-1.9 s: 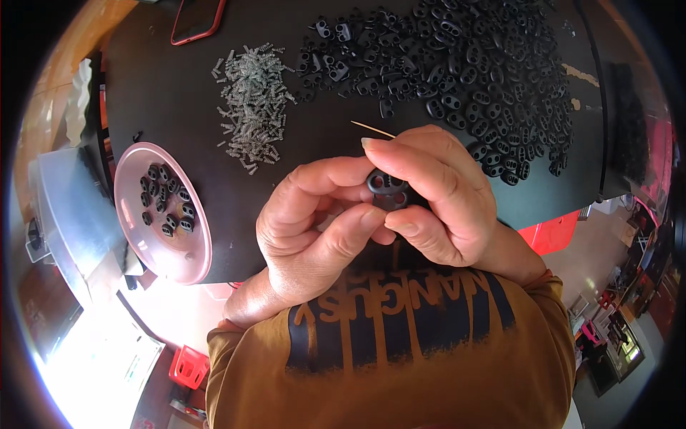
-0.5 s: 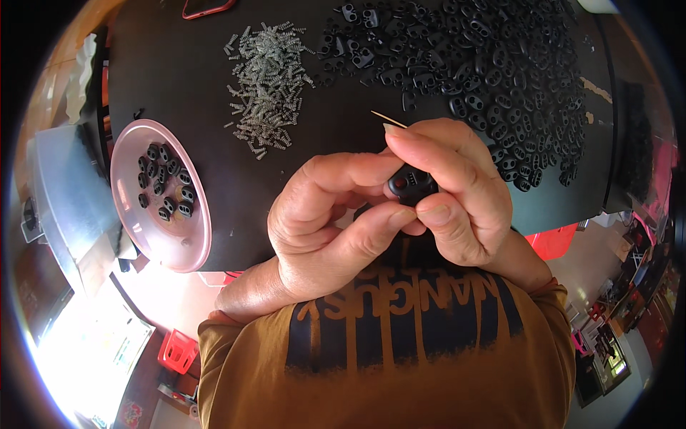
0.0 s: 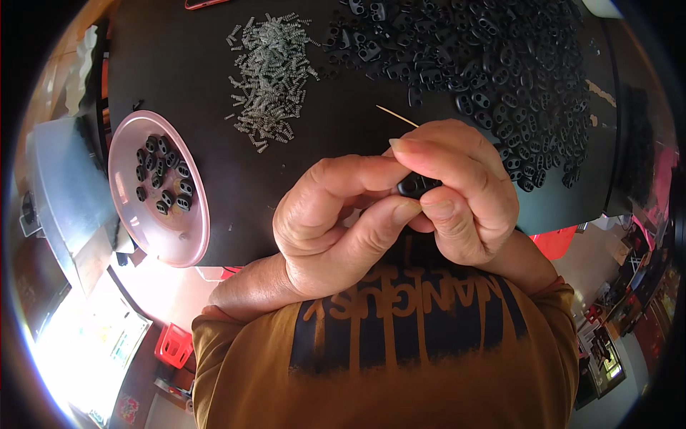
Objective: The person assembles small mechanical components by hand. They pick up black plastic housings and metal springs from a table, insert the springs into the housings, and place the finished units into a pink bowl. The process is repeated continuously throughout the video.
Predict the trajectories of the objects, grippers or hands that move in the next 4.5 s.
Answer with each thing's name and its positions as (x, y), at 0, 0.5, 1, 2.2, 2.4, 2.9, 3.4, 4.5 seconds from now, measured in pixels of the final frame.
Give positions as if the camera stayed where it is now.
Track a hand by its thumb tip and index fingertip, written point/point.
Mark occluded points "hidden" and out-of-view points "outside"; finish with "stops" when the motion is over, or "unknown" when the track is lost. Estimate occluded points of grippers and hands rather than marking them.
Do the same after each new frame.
black two-hole cord lock: (418, 184) (422, 186) (392, 182) hidden hidden hidden hidden hidden
black plastic cord lock insert: hidden hidden hidden hidden hidden hidden (354, 202) (335, 223)
left hand: (403, 217)/(398, 161) (406, 224)/(405, 154) (361, 211)/(358, 155) (408, 112)/(409, 98) (411, 106)/(411, 93) (376, 173)/(384, 152) (341, 212)/(349, 186) (321, 233)/(333, 209)
right hand: (438, 217)/(404, 149) (441, 223)/(413, 134) (429, 225)/(424, 146) (394, 325)/(427, 293) (397, 322)/(426, 291) (395, 306)/(435, 281) (390, 187)/(382, 173) (361, 125)/(344, 115)

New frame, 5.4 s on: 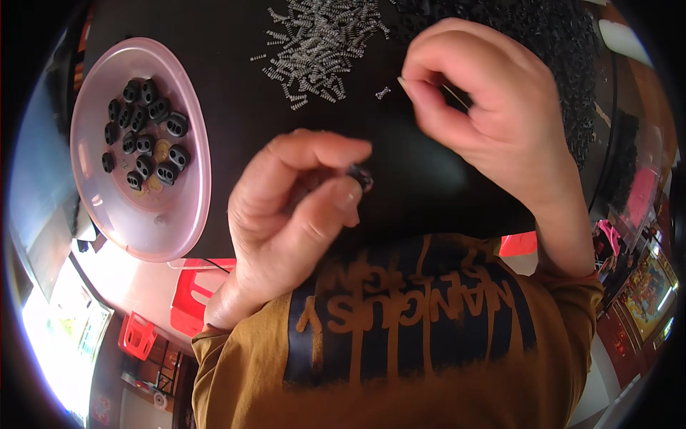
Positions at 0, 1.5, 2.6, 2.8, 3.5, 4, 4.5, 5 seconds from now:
black plastic cord lock insert: (360, 178) (407, 168) (400, 179) (404, 182) (411, 186) (423, 181) (443, 173) (444, 181)
small metal spring: hidden (415, 170) (405, 186) (404, 190) (410, 191) (424, 183) (443, 175) (443, 176)
black oval plastic housing: (513, 103) (513, 103) (513, 103) (513, 103) (513, 103) (531, 113) (477, 162) (482, 161)
left hand: (347, 190)/(355, 150) (395, 184)/(393, 155) (379, 185)/(400, 150) (386, 184)/(405, 157) (399, 188)/(407, 162) (415, 186)/(413, 157) (439, 182)/(442, 142) (437, 198)/(437, 156)
right hand: (422, 86)/(413, 76) (441, 183)/(446, 171) (517, 167)/(525, 155) (551, 130)/(560, 127) (513, 112)/(523, 106) (524, 121)/(534, 97) (504, 156)/(477, 131) (501, 144)/(475, 135)

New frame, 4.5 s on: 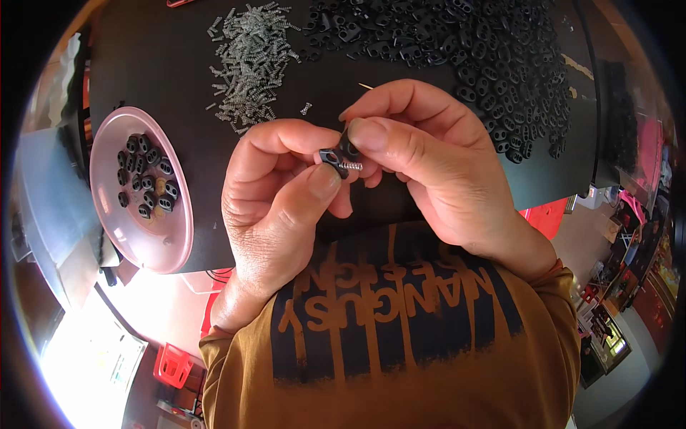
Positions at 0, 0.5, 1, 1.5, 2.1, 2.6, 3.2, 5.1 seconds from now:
black plastic cord lock insert: (332, 162) (327, 168) (322, 174) (330, 164) (339, 153) (344, 159) (346, 163) (362, 159)
small metal spring: (352, 165) (349, 166) (345, 167) hidden hidden hidden hidden (361, 138)
black oval plastic housing: (349, 144) (369, 142) (362, 143) (353, 154) (357, 146) (354, 145) (354, 144) (356, 139)
left hand: (329, 171)/(326, 137) (326, 185)/(311, 149) (331, 184)/(322, 187) (334, 180)/(343, 178) (339, 186)/(339, 168) (354, 194)/(322, 136) (342, 184)/(320, 133) (348, 182)/(338, 115)
right hand: (377, 130)/(351, 117) (384, 120)/(362, 121) (385, 120)/(361, 114) (375, 151)/(356, 132) (394, 147)/(362, 118) (386, 150)/(362, 120) (386, 148)/(359, 120) (377, 176)/(348, 110)

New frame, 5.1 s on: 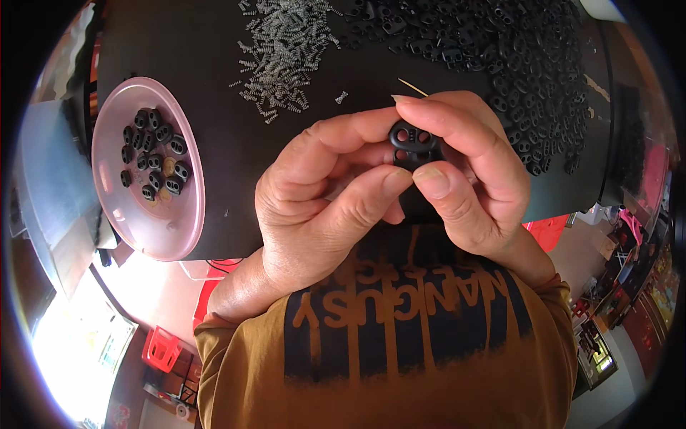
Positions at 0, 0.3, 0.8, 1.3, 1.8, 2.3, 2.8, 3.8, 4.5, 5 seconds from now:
black plastic cord lock insert: (412, 158) (414, 158) (415, 159) (419, 158) (413, 156) (413, 158) (411, 160) (411, 159) (406, 154) (391, 176)
small metal spring: (413, 135) (413, 140) (416, 151) (414, 150) (411, 149) (409, 148) (407, 150) (404, 148) (401, 144) hidden
black oval plastic housing: (413, 136) (413, 142) (415, 151) (418, 149) (412, 146) (410, 148) (408, 150) (406, 148) (402, 144) (390, 166)
left hand: (395, 179)/(386, 108) (397, 178)/(389, 115) (397, 180)/(397, 127) (400, 186)/(402, 125) (393, 179)/(394, 120) (391, 175)/(385, 118) (389, 176)/(384, 119) (385, 170)/(382, 118) (380, 166)/(380, 112) (360, 186)/(364, 135)
right hand: (427, 177)/(403, 104) (430, 180)/(403, 113) (433, 183)/(406, 122) (422, 173)/(412, 112) (414, 176)/(408, 106) (416, 185)/(409, 115) (417, 182)/(407, 118) (412, 182)/(408, 121) (409, 177)/(407, 119) (395, 203)/(400, 145)

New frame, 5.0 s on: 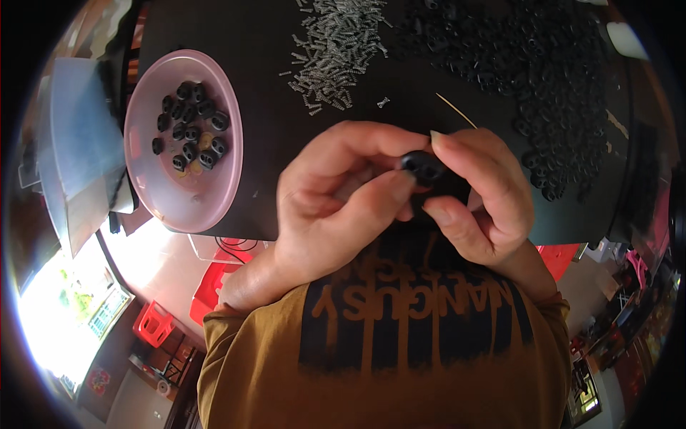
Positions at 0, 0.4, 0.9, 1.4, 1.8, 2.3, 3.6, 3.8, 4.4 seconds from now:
small metal spring: (382, 104) (382, 104) (382, 104) (403, 116) (456, 160) (454, 164) (467, 170) (463, 171) hidden
small metal spring: (386, 100) (386, 100) (386, 100) (406, 114) (458, 158) hidden (452, 86) stops
left hand: (393, 182)/(403, 137) (158, 163)/(128, 144) (356, 125)/(364, 107) (385, 122)/(391, 118) (432, 160)/(445, 150) (431, 163)/(446, 155) (428, 189)/(463, 170) (428, 177)/(458, 163) (464, 87)/(470, 80)
right hand: (422, 202)/(436, 148) (401, 274)/(432, 255) (408, 270)/(453, 253) (444, 196)/(457, 191) (466, 175)/(450, 156) (468, 172)/(453, 171) (481, 177)/(476, 182) (479, 177)/(471, 183) (466, 197)/(463, 198)

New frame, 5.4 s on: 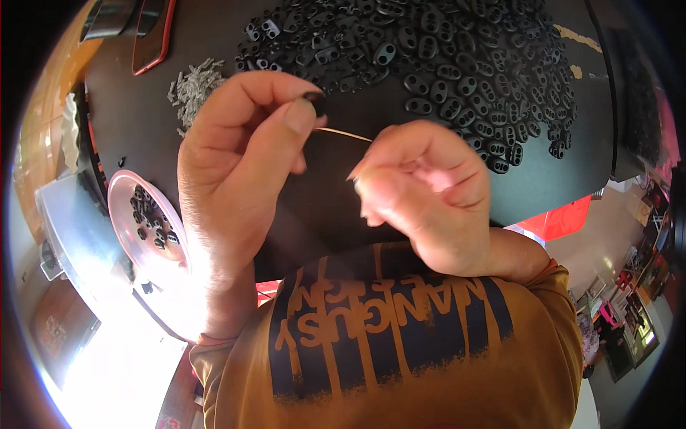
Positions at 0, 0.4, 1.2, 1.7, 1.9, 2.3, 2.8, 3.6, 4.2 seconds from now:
small metal spring: (355, 181) (360, 153) (368, 132) (353, 152) (348, 158) (347, 161) (332, 172) (312, 187) (314, 190)
black plastic cord lock insert: (314, 103) (345, 163) (361, 146) (325, 147) (331, 148) (333, 153) (335, 167) (296, 186) (296, 190)
black oval plastic housing: (418, 106) (418, 106) (418, 106) (418, 106) (418, 106) (418, 106) (418, 106) (416, 104) (400, 103)
left hand: (297, 103)/(306, 95) (333, 170)/(327, 128) (330, 157)/(339, 145) (309, 162)/(316, 133) (311, 162)/(318, 129) (317, 167)/(319, 134) (328, 182)/(325, 155) (288, 192)/(287, 177) (290, 198)/(285, 176)
right hand: (378, 187)/(369, 181) (385, 168)/(371, 150) (399, 143)/(375, 126) (378, 165)/(355, 149) (371, 168)/(355, 148) (368, 171)/(355, 153) (362, 176)/(353, 161) (444, 110)/(443, 101) (440, 127)/(428, 110)

